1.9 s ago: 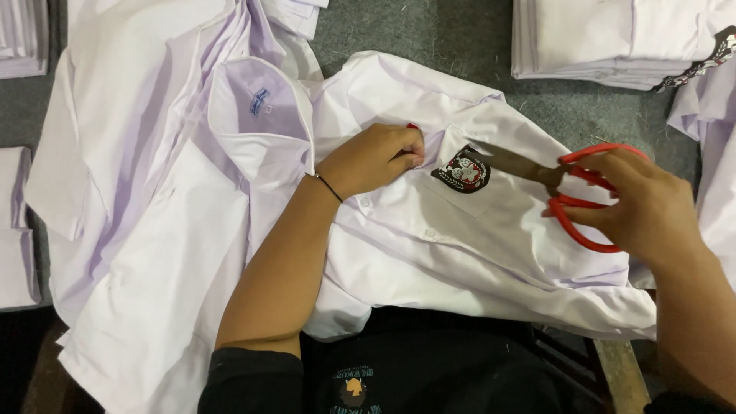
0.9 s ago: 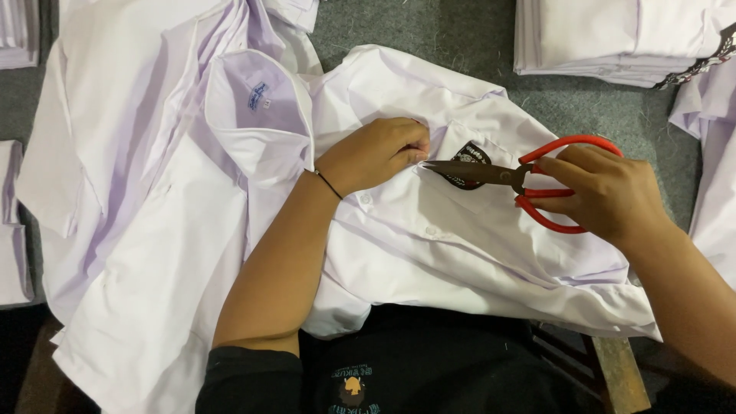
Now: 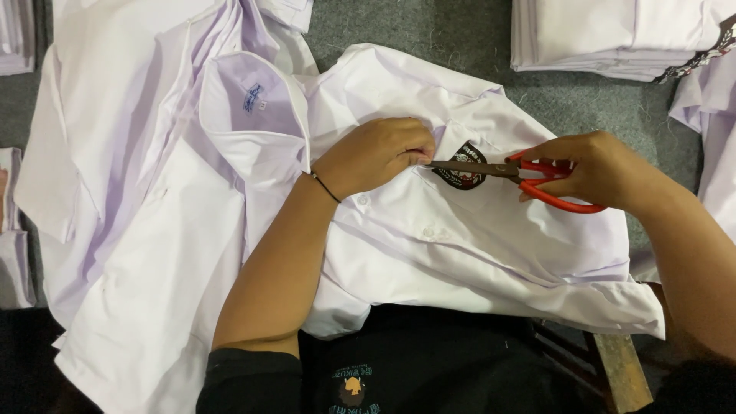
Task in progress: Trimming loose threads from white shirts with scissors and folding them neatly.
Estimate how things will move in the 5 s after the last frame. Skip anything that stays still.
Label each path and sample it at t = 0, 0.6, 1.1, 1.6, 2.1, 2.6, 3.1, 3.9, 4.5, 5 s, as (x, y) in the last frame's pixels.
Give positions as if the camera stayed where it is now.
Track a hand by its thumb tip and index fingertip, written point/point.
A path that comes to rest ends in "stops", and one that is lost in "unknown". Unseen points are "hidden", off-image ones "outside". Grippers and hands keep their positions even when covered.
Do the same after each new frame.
red-handled scissors: (512, 170) (506, 172) (498, 170) (490, 167) (515, 152) (515, 132) (496, 139) (480, 152) (469, 152) (468, 153)
left hand: (425, 154)/(420, 164) (417, 143)/(412, 157) (422, 145)/(418, 156) (420, 146)/(419, 155) (402, 100)/(402, 109) (362, 75)/(363, 43) (385, 150)/(379, 157) (372, 134)/(375, 140) stops
right hand: (528, 203)/(516, 163) (523, 201)/(508, 165) (512, 198)/(502, 159) (506, 196)/(493, 162) (526, 193)/(523, 144) (518, 174)/(530, 133) (498, 179)/(504, 133) (493, 176)/(494, 140) (476, 174)/(483, 139) (474, 175)/(486, 143)

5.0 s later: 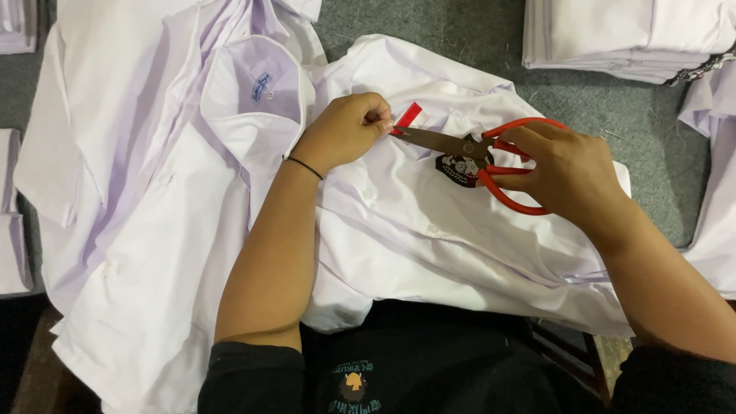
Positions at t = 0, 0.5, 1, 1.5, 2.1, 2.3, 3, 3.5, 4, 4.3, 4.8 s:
red-handled scissors: (478, 149) (473, 148) (471, 148) (467, 146) (519, 118) (515, 122) (517, 140) (519, 135) (507, 55) (459, 6) outside
left hand: (379, 124)/(386, 130) (388, 125)/(389, 128) (389, 122)/(390, 128) (387, 120)/(390, 126) (409, 101)/(420, 97) (421, 119)/(423, 106) (410, 101)/(414, 108) (401, 74)/(398, 91) (361, 98)/(375, 87) (366, 99)/(380, 62) (331, 75)/(335, 29)
right hand: (483, 172)/(497, 140) (477, 167)/(490, 140) (479, 166)/(496, 140) (473, 164)/(499, 145) (508, 153)/(536, 121) (505, 158)/(536, 123) (521, 167)/(536, 134) (522, 161)/(543, 133) (505, 83)/(531, 61) (462, 39)/(490, 26) (458, 2)/outside

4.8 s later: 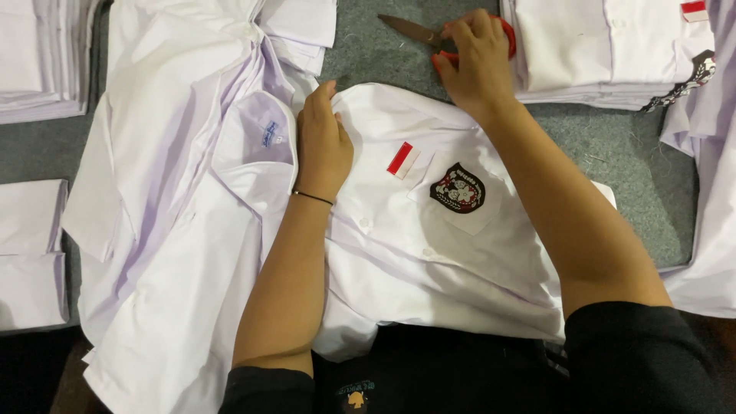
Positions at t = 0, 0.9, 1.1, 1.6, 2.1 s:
left hand: (331, 122)/(334, 85) (299, 89)/(303, 72) (303, 90)/(303, 73) (285, 90)/(295, 71) (291, 89)/(298, 74)
right hand: (438, 56)/(446, 34) (400, 17)/(389, 28) (348, 86)/(337, 142) (335, 70)/(327, 81) (374, 35)/(373, 31)

